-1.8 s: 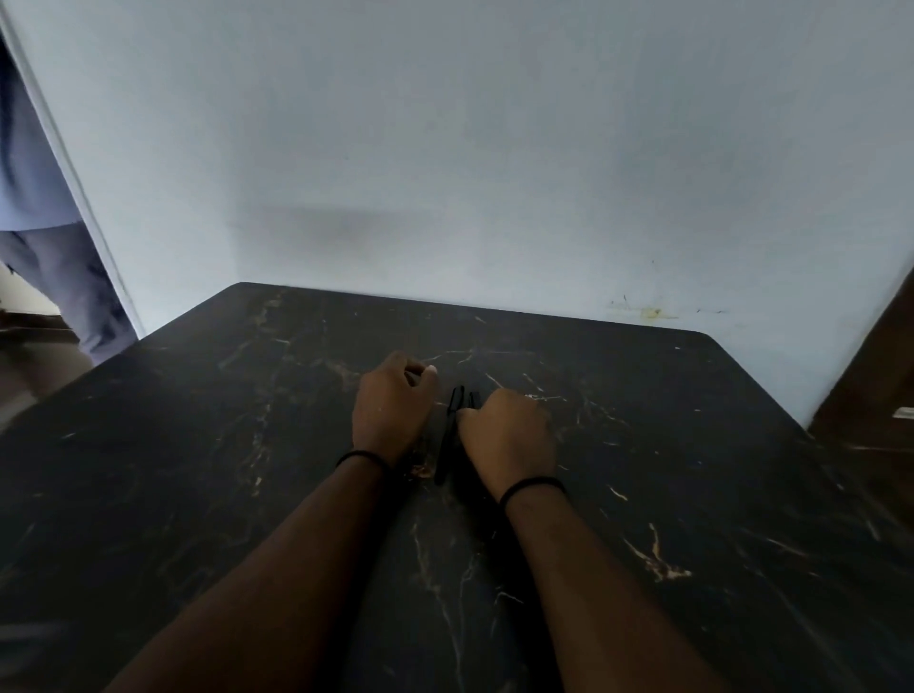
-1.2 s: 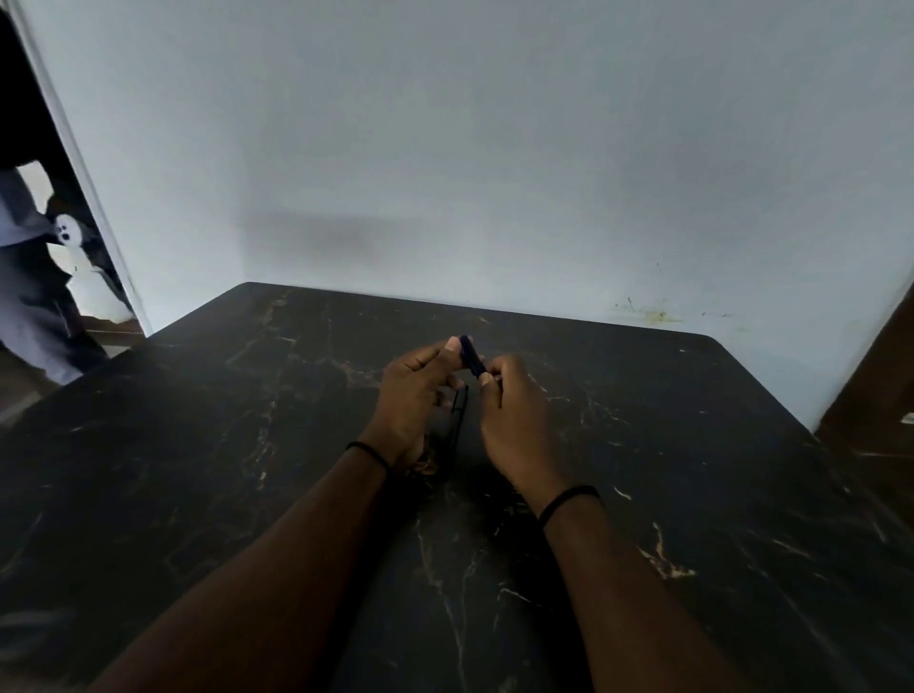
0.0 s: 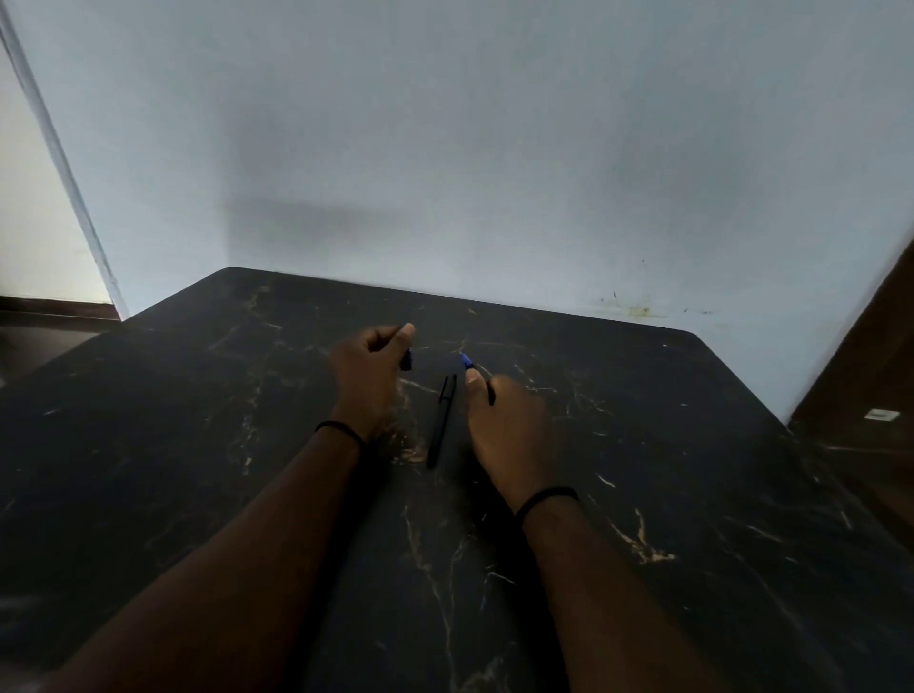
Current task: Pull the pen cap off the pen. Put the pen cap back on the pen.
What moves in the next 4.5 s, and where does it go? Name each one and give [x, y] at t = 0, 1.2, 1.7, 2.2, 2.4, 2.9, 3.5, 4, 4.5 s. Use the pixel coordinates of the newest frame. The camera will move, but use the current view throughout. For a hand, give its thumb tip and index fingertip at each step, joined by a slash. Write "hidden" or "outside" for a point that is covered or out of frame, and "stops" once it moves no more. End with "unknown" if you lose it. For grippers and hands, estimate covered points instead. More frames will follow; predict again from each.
black pen barrel: [487, 389] [461, 393] [455, 381] [453, 379] [453, 378] [456, 376] [463, 382] [475, 391] [496, 386]
pen grip section with blue tip: [468, 364] [440, 348] [434, 343] [433, 342] [433, 341] [436, 343] [441, 349] [423, 338] hidden
blue ink cartridge: hidden hidden hidden hidden hidden hidden hidden [442, 364] [471, 358]
left hand: [406, 327]/[411, 348] [437, 336]/[463, 335] [438, 335]/[451, 342] [442, 337]/[454, 339] [439, 338]/[451, 337] [441, 341]/[453, 340] [445, 343]/[455, 343] [422, 327]/[432, 329] [417, 367]/[408, 363]
right hand: [475, 369]/[482, 413] [453, 368]/[433, 390] [446, 373]/[428, 382] [452, 363]/[445, 372] [450, 372]/[443, 384] [450, 372]/[447, 385] [445, 379]/[455, 378] [451, 378]/[445, 390] [477, 367]/[470, 382]

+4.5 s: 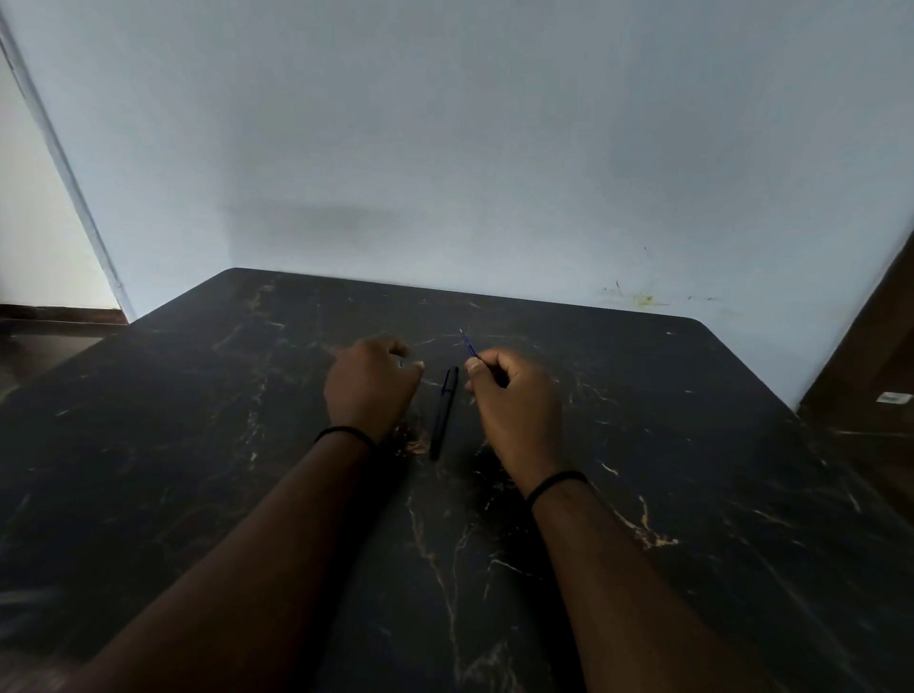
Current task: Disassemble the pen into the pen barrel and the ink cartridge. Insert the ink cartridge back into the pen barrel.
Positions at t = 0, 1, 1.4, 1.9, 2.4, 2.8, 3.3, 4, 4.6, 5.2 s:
black pen barrel: [497, 376] [503, 390] [486, 376] [485, 370] [479, 369] [476, 367] [476, 367] [475, 365] [472, 362] [448, 338]
blue ink cartridge: [471, 349] [525, 315] [533, 309] [551, 399] [542, 414] [556, 416] [556, 418] hidden hidden hidden
blue ink cartridge: hidden hidden hidden [521, 413] [521, 413] [521, 413] [521, 413] [519, 391] [494, 392] [486, 363]
left hand: [419, 360]/[410, 356] [504, 373]/[497, 361] [494, 380]/[489, 387] [492, 372]/[484, 373] [490, 371]/[482, 366] [487, 370]/[481, 363] [486, 368]/[481, 362] [483, 367]/[477, 360] [481, 364]/[475, 357] [458, 343]/[452, 337]
right hand: [478, 358]/[471, 373] [514, 329]/[510, 330] [534, 305]/[526, 300] [540, 370]/[546, 392] [543, 380]/[548, 409] [550, 379]/[553, 402] [568, 374]/[566, 391] [531, 389]/[523, 399] [480, 393]/[504, 398] [480, 381]/[495, 378]

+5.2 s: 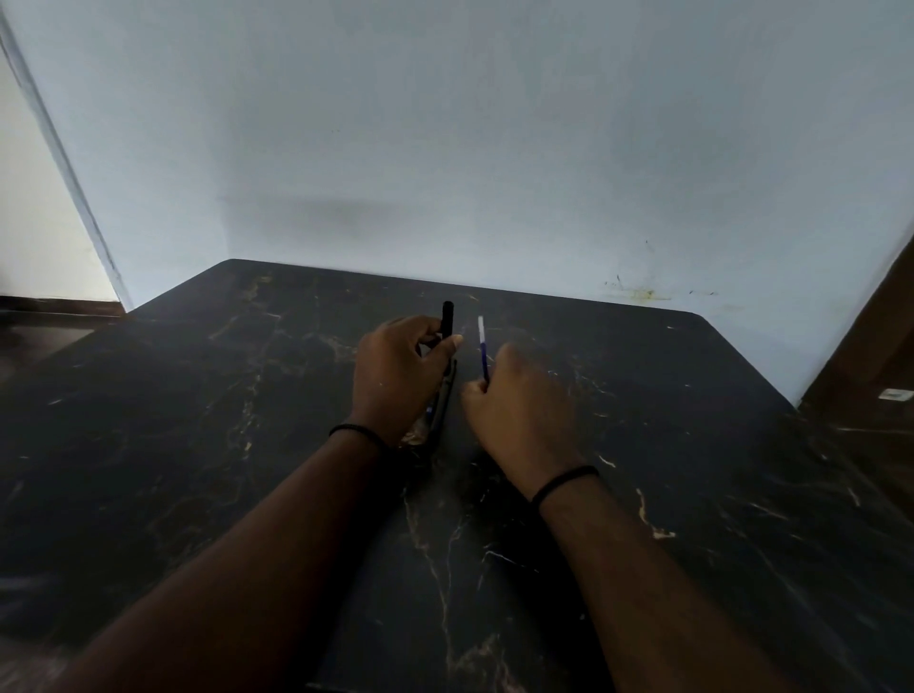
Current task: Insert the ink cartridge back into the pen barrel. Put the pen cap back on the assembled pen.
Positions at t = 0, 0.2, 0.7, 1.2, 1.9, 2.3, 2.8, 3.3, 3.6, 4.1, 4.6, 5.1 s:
black pen barrel: [446, 329] [441, 324] [451, 336] [472, 347] [506, 347] [501, 365] [496, 369] [492, 376] [491, 378] [492, 372] [477, 395] [480, 382]
pen grip section with blue tip: [431, 409] [431, 409] [431, 409] [431, 409] [431, 409] [431, 409] hidden hidden hidden [433, 330] [415, 316] [443, 328]
blue ink cartridge: [484, 354] [513, 310] [535, 327] [541, 323] [523, 300] [514, 306] [507, 309] [501, 315] [499, 318] [480, 327] [439, 357] [457, 357]
left hand: [455, 334]/[450, 328] [450, 332]/[444, 322] [458, 344]/[454, 327] [473, 355]/[474, 338] [460, 343]/[458, 335] [443, 378]/[409, 390] [441, 388]/[413, 400] [435, 389]/[406, 407] [440, 393]/[410, 395] [429, 318]/[436, 348] [407, 305]/[421, 332] [435, 319]/[443, 343]
right hand: [478, 372]/[493, 370] [500, 344]/[496, 304] [524, 324]/[507, 319] [533, 321]/[514, 318] [505, 326]/[509, 326] [497, 334]/[504, 337] [493, 339]/[499, 339] [488, 343]/[493, 345] [486, 347]/[490, 351] [478, 351]/[478, 360] [451, 378]/[454, 394] [457, 374]/[467, 386]

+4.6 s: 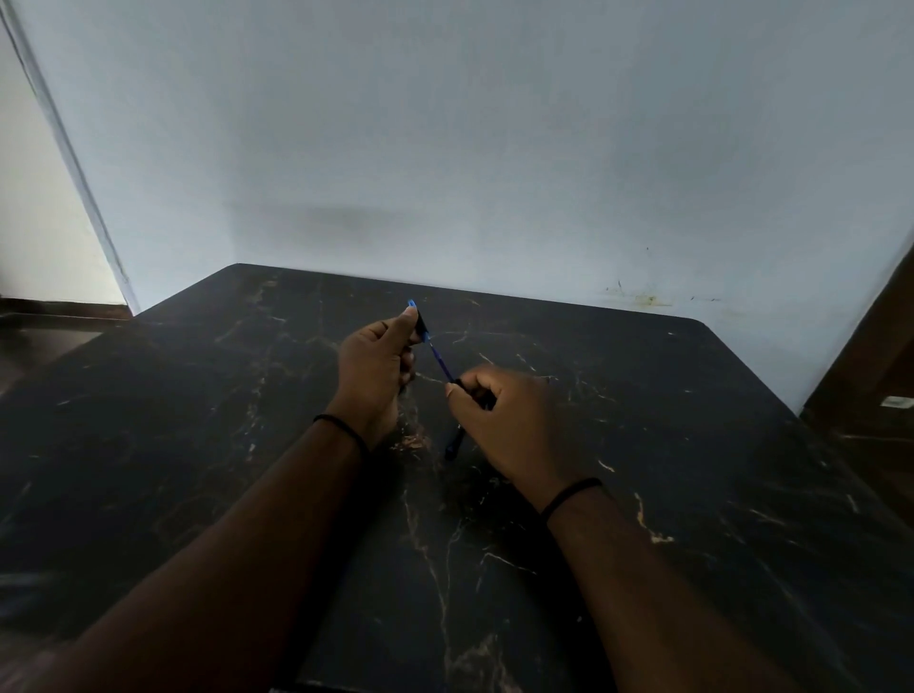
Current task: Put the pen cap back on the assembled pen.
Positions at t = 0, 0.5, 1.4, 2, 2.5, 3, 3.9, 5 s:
black pen barrel: [478, 399] [482, 386] [493, 385] [490, 382] [491, 383] [492, 383] [491, 382] [483, 385]
pen grip section with blue tip: [418, 320] [446, 333] [460, 347] [462, 348] [459, 347] [457, 348] [454, 347] [450, 351]
left hand: [410, 310]/[424, 337] [438, 323]/[446, 348] [454, 334]/[454, 353] [458, 336]/[460, 352] [454, 335]/[457, 351] [451, 336]/[454, 352] [449, 335]/[454, 350] [446, 338]/[448, 359]
right hand: [453, 381]/[456, 397] [459, 378]/[468, 389] [465, 380]/[484, 377] [467, 380]/[486, 368] [472, 376]/[488, 374] [472, 377]/[481, 378] [472, 377]/[483, 381] [470, 376]/[476, 392]

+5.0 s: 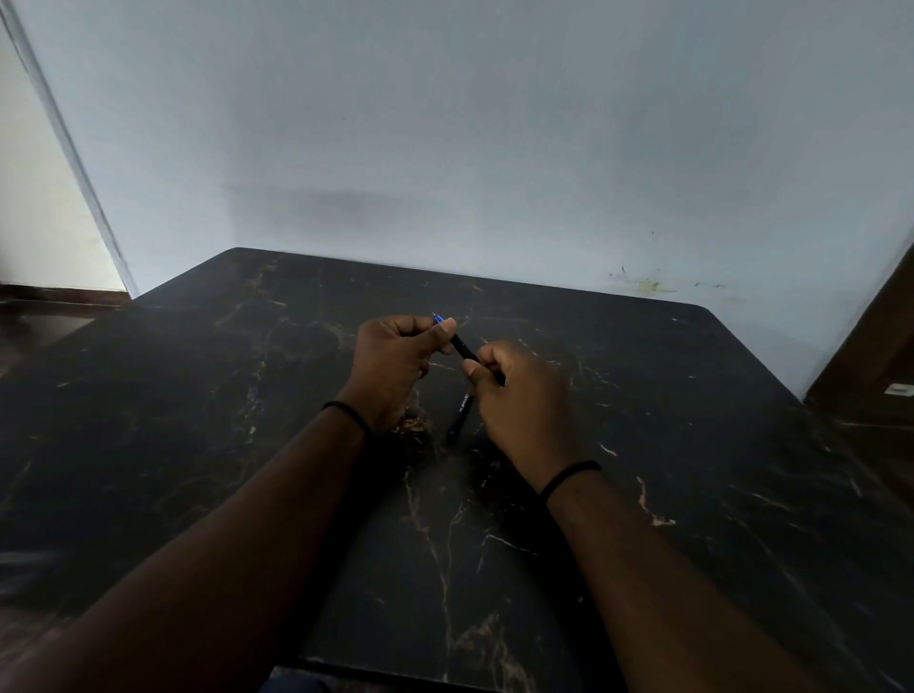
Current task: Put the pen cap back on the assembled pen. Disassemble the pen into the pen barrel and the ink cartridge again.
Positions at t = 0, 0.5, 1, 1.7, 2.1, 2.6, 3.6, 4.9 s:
black pen barrel: [484, 369] [506, 349] [492, 354] [467, 370] [468, 368] [464, 375] [469, 360] hidden
dark pen cap: hidden hidden [409, 326] [405, 315] [436, 331] [440, 350] [456, 317] [391, 348]
pen grip section with blue tip: [450, 333] [485, 302] [471, 314] [438, 347] hidden hidden hidden hidden
left hand: [446, 321]/[448, 343] [401, 334]/[375, 344] [401, 328]/[400, 335] [396, 313]/[416, 315] [427, 309]/[438, 314] [435, 328]/[446, 331] [461, 323]/[460, 338] [404, 358]/[376, 364]
right hand: [471, 360]/[476, 376] [496, 339]/[492, 347] [484, 345]/[484, 355] [456, 367]/[461, 373] [457, 363]/[464, 371] [456, 375]/[469, 387] [458, 362]/[466, 357] [491, 372]/[490, 384]

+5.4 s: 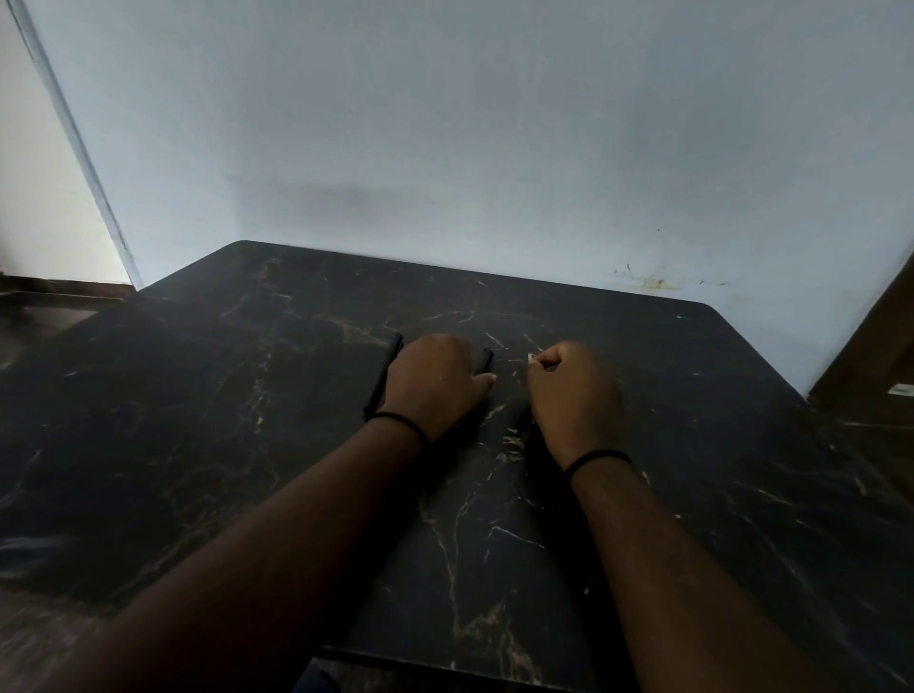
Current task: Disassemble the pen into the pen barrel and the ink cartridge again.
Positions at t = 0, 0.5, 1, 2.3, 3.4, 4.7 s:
black pen with white lettering: [481, 374] [507, 356] [488, 352] [521, 340] [502, 355] [489, 351]
dark pen cap: [486, 360] [524, 315] [440, 332] hidden [451, 406] [451, 406]
left hand: [489, 367]/[460, 372] [497, 343]/[497, 365] [454, 302]/[453, 356] [462, 337]/[430, 382] [464, 313]/[489, 317] [456, 299]/[469, 310]
right hand: [541, 358]/[539, 370] [512, 330]/[505, 363] [467, 357]/[466, 368] [507, 340]/[510, 355] [481, 341]/[461, 353] [482, 337]/[459, 354]

